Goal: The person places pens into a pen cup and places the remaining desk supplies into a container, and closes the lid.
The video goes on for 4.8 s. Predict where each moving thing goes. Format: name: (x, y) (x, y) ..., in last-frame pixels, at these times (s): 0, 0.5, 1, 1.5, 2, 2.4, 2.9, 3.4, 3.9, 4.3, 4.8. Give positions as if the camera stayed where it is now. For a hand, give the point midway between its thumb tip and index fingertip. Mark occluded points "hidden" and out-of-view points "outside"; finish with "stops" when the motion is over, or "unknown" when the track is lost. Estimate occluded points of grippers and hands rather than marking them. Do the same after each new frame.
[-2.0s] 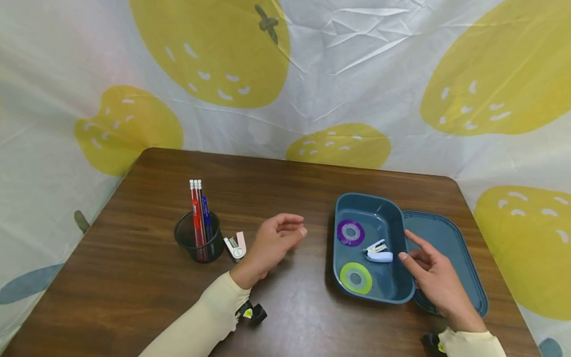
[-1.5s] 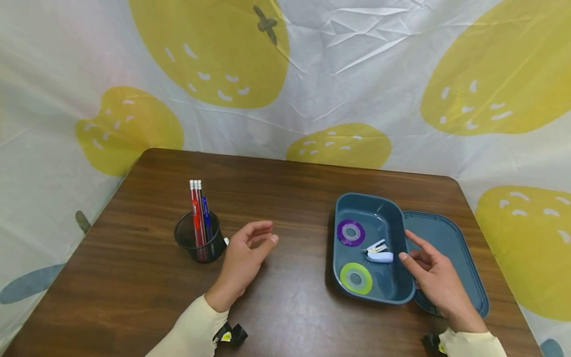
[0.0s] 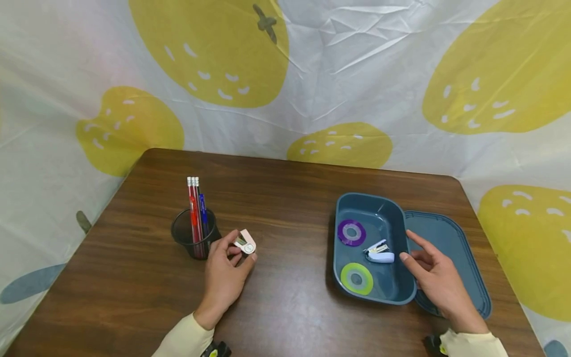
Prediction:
pink mini stapler: (245, 242) (248, 238) (253, 241) (258, 244) (262, 246) (265, 245) (268, 242) (280, 232) (303, 229) (320, 227) (342, 225)
left hand: (252, 239) (253, 235) (254, 237) (258, 239) (263, 240) (266, 237) (268, 236) (279, 229) (299, 226) (316, 224) (337, 220)

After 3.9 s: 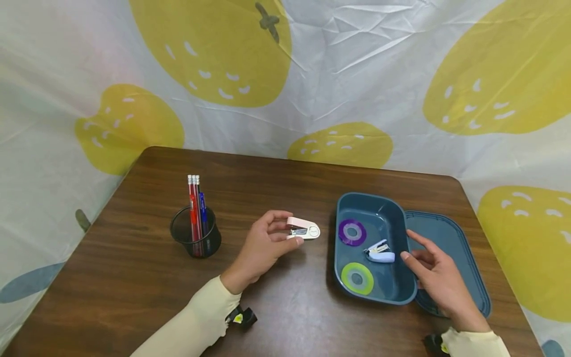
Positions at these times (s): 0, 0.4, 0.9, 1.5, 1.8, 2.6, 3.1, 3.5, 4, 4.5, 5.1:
pink mini stapler: (304, 229) (321, 226) (343, 224) (349, 230) (348, 240) (344, 258) stops
left hand: (300, 226) (317, 223) (338, 220) (347, 224) (349, 226) (338, 231) (342, 235) stops
right hand: (400, 236) (400, 236) (400, 236) (400, 237) (400, 236) (415, 236) (455, 244) (475, 252) (471, 262) (472, 265) (477, 252)

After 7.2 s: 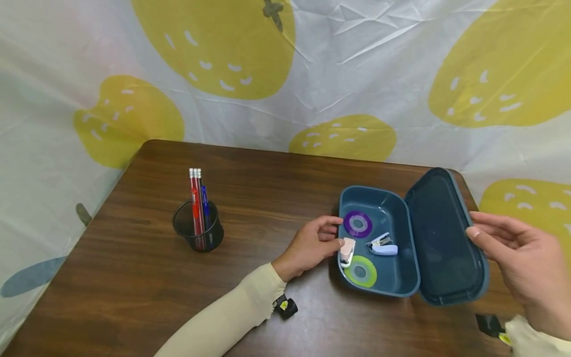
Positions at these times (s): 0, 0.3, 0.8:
blue plastic container lid: (446, 237) (442, 233) (423, 233)
left hand: (343, 229) (342, 226) (358, 226)
right hand: (461, 218) (454, 215) (420, 215)

